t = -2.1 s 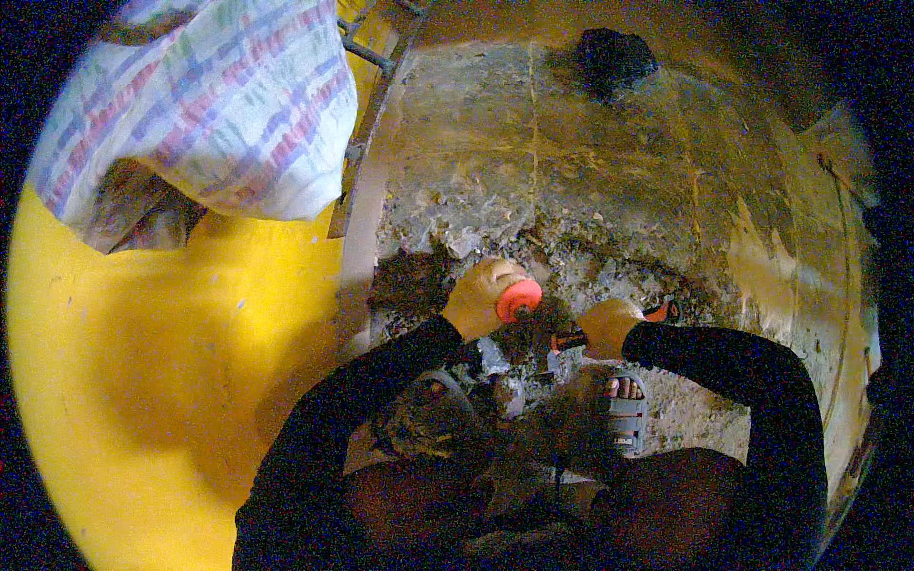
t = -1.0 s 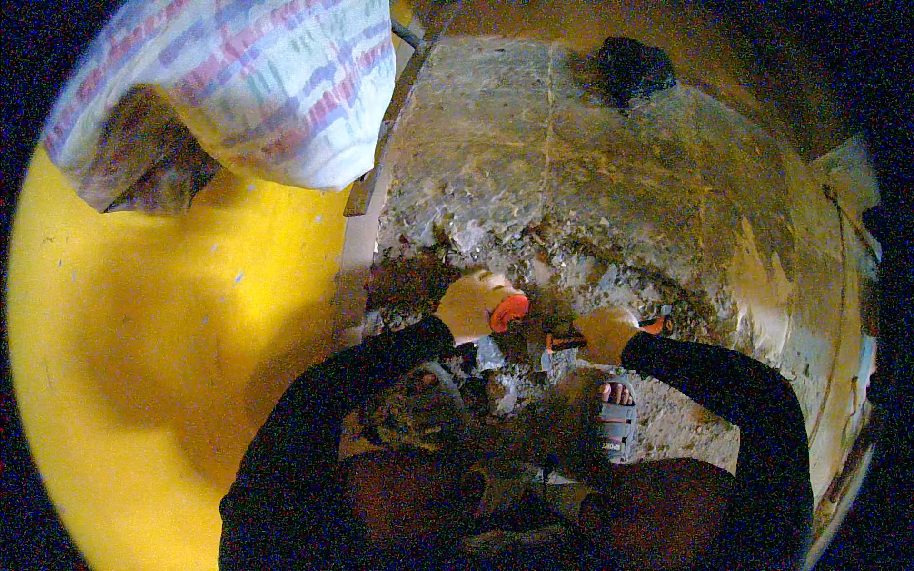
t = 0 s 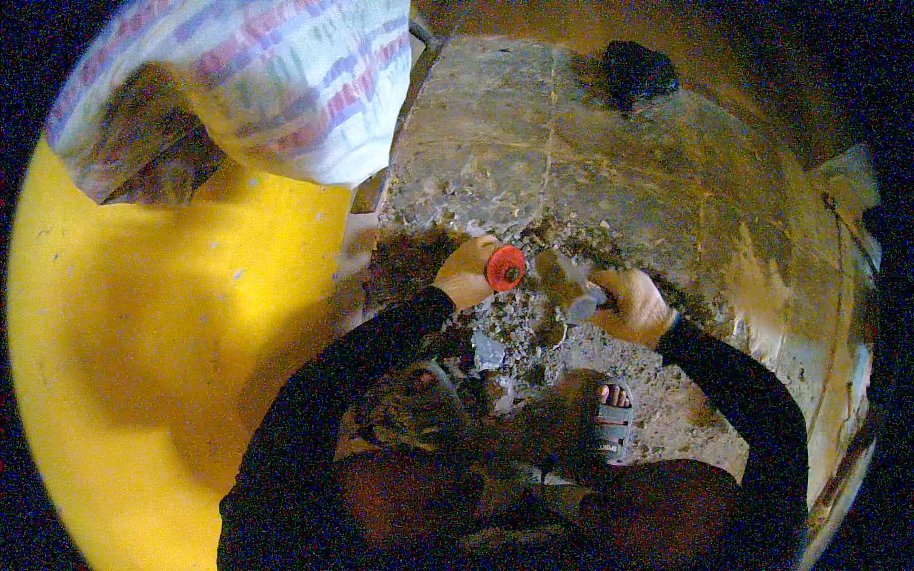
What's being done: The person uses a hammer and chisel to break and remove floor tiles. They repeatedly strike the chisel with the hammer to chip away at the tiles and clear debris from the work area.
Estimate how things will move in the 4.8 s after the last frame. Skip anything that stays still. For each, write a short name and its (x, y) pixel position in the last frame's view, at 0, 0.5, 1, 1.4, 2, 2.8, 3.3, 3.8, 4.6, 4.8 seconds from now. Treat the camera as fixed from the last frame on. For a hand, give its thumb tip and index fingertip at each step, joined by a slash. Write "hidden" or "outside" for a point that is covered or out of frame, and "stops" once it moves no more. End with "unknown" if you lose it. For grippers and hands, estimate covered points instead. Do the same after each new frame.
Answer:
chisel with red hand guard: (504, 268) (506, 287) stops
hammer with orange and black handle: (600, 295) (573, 319) (560, 264) (557, 278) (566, 325) (568, 332) (567, 352) (567, 280) (570, 298) (576, 323)
left hand: (506, 277)/(503, 261) (504, 296)/(506, 280) (500, 303)/(504, 286) (500, 291)/(500, 281) (506, 296)/(500, 293) (500, 294)/(498, 287) (498, 294)/(498, 285) (508, 286)/(508, 280) (497, 286)/(503, 279) (497, 287)/(504, 278)
right hand: (584, 315)/(593, 295) (577, 314)/(573, 310) (569, 282)/(565, 276) (562, 292)/(558, 284) (564, 332)/(566, 326) (569, 343)/(568, 339) (569, 359)/(570, 351) (563, 300)/(565, 292) (563, 306)/(571, 303) (567, 336)/(573, 330)

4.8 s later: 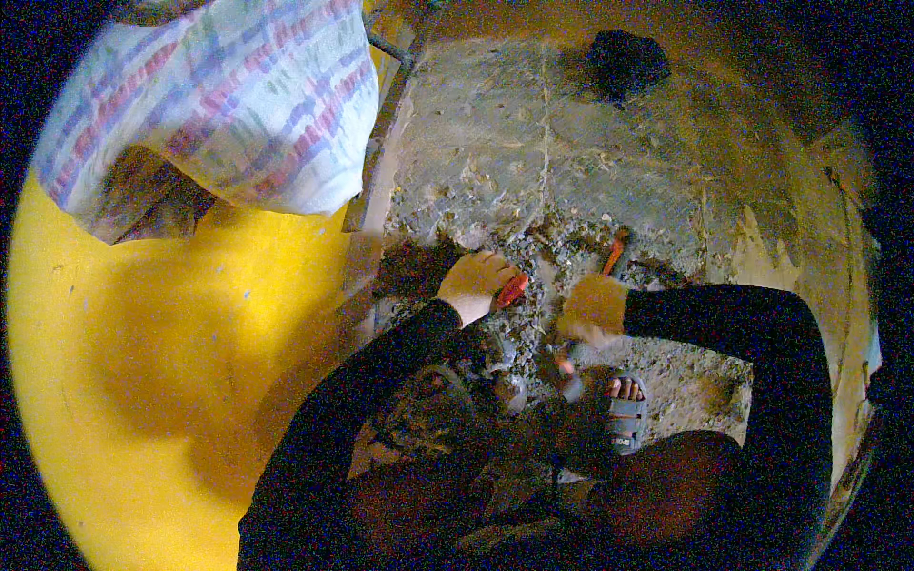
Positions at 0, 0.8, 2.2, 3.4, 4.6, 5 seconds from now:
hammer with orange and black handle: (584, 318) (580, 289) (580, 292) (569, 310) (570, 286) (570, 260)
right hand: (576, 331)/(582, 325) (575, 305)/(576, 297) (572, 311)/(574, 306) (574, 317)/(572, 313) (563, 303)/(569, 294) (565, 277)/(569, 270)

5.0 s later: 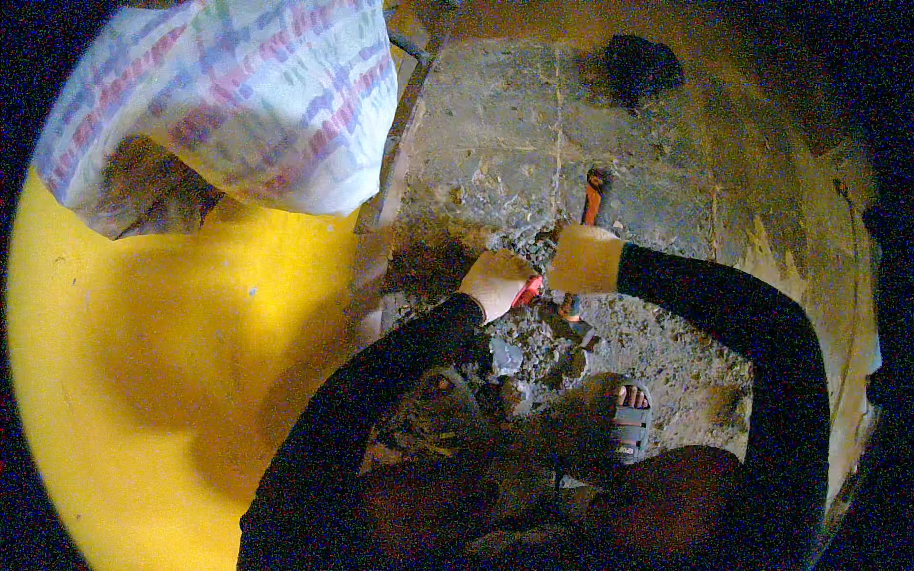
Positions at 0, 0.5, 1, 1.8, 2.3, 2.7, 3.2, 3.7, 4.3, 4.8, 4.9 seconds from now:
hammer with orange and black handle: (580, 267) (584, 290) (581, 314) (612, 338) (611, 348) (584, 329) (631, 359) (597, 344) (556, 353) (546, 352) (544, 351)
left hand: (524, 288)/(520, 286) (520, 285)/(520, 281) (517, 286)/(516, 284) (520, 286)/(521, 280) (519, 281)/(522, 276) (518, 282)/(524, 276) (524, 286)/(520, 277) (514, 299)/(524, 275) (507, 387)/(472, 344) (527, 422)/(510, 372) (523, 430)/(511, 384)
right hand: (575, 285)/(579, 277) (581, 306)/(580, 301) (576, 326)/(579, 322) (615, 348)/(617, 340) (589, 365)/(609, 362) (558, 343)/(578, 337) (613, 327)/(616, 345) (562, 334)/(581, 347) (532, 347)/(545, 364) (528, 343)/(531, 349) (520, 346)/(529, 345)

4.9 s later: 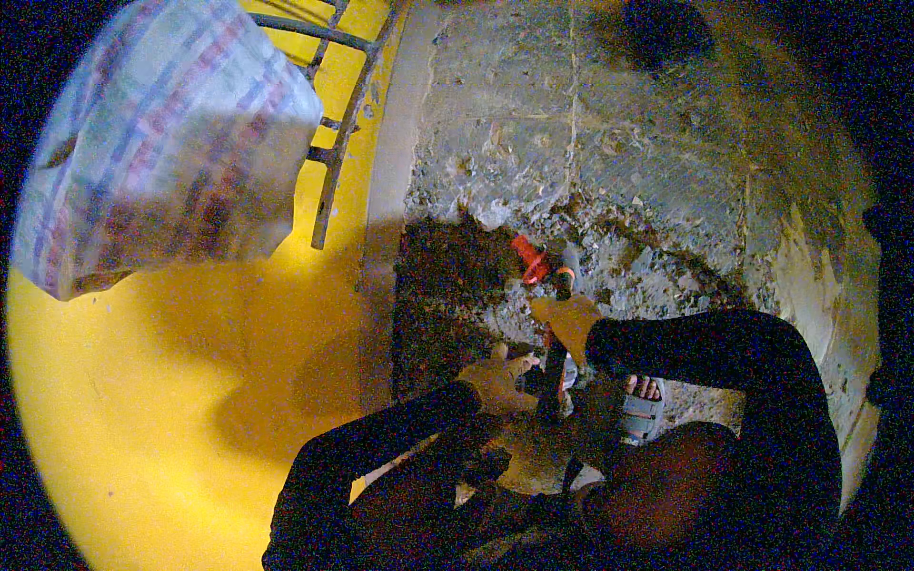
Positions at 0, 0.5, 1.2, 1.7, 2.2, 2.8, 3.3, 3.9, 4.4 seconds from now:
chisel with red hand guard: (533, 264) (537, 262) (546, 263) (546, 256) stops
hammer with orange and black handle: (558, 328) (568, 311) (601, 340) (544, 327) (659, 399) (674, 419) (560, 350) (506, 338) (683, 453)
left hand: (531, 408)/(525, 359) (522, 289)/(524, 264) (548, 269)/(551, 250) (546, 267)/(553, 245) (540, 258)/(544, 238) (535, 250)/(534, 241) stops
right hand: (533, 322)/(544, 321) (542, 291)/(549, 308) (575, 316)/(586, 332) (559, 307)/(548, 320) (676, 373)/(657, 369) (702, 399)/(685, 397) (574, 327)/(565, 338) (506, 309)/(500, 314) (718, 442)/(702, 430)

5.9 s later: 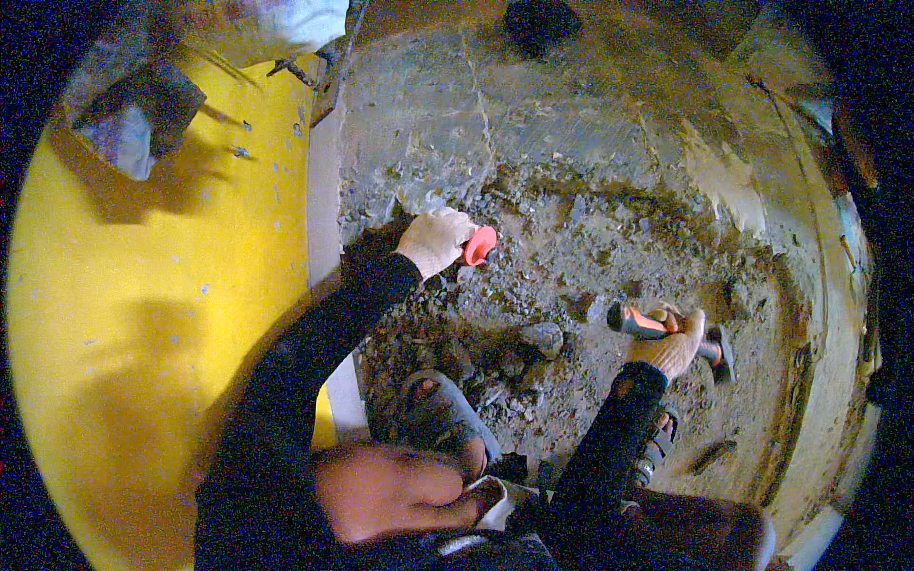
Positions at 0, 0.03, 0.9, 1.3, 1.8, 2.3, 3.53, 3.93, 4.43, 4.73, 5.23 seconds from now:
chisel with red hand guard: (478, 246) (479, 246) (477, 247) (471, 251) (455, 207) (425, 180) (452, 241) (515, 265) (465, 229) (465, 277) (463, 260)
hammer with orange and black handle: (674, 335) (676, 339) (591, 315) (519, 320) (581, 312) (579, 315) (589, 311) (586, 307) (582, 300) stops
left hand: (466, 243)/(466, 237) (466, 243)/(466, 236) (469, 249)/(468, 235) (465, 259)/(467, 238) (474, 227)/(473, 218) (454, 185)/(443, 185) (486, 248)/(480, 245) (537, 278)/(532, 270) (479, 240)/(472, 221) (465, 279)/(471, 265) (463, 271)/(466, 258)
right hand: (701, 312)/(683, 319) (692, 313)/(675, 318) (597, 282)/(575, 289) (522, 279)/(511, 294) (589, 275)/(582, 295) (593, 274)/(587, 291) (607, 270)/(602, 292) (609, 265)/(594, 280) (599, 258)/(595, 286) (605, 257)/(598, 288) (595, 257)/(590, 286)

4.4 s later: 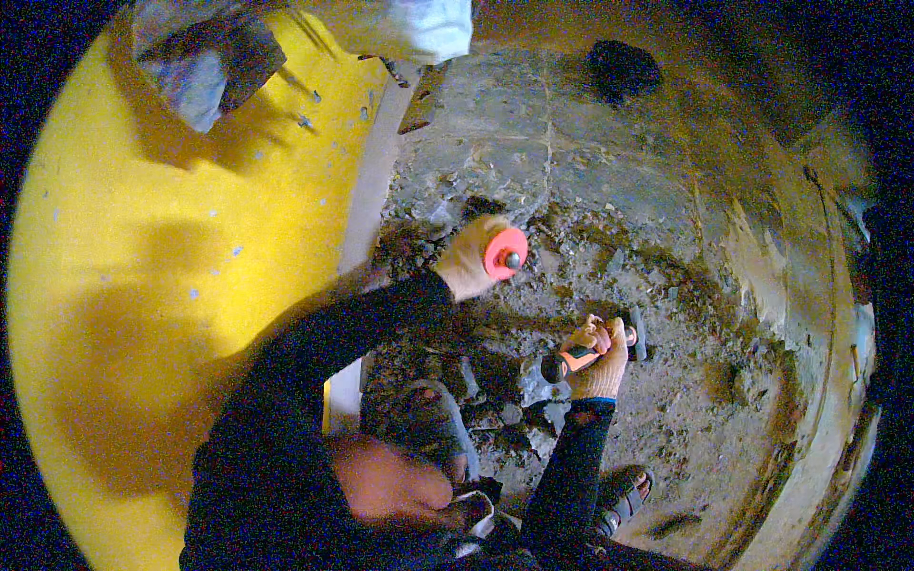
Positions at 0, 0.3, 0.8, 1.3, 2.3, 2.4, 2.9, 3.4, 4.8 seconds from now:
chisel with red hand guard: (504, 254) (491, 299) (493, 282) (497, 272) (510, 224) stops
hammer with orange and black handle: (597, 351) (599, 349) (595, 346) (586, 347) (681, 350) (675, 344) (607, 310) (522, 303) (545, 306)
left hand: (515, 268)/(513, 248) (490, 301)/(500, 290) (490, 293)/(496, 281) (491, 272)/(501, 263) (515, 228)/(506, 217) (515, 230)/(506, 219) (503, 237)/(500, 224) (509, 232)/(503, 218) (499, 234)/(499, 217)
right hand: (623, 315)/(613, 341) (629, 316)/(615, 343) (620, 313)/(608, 340) (604, 315)/(593, 333) (665, 324)/(646, 333) (659, 315)/(638, 322) (579, 302)/(578, 313) (495, 300)/(506, 310) (521, 301)/(534, 306)

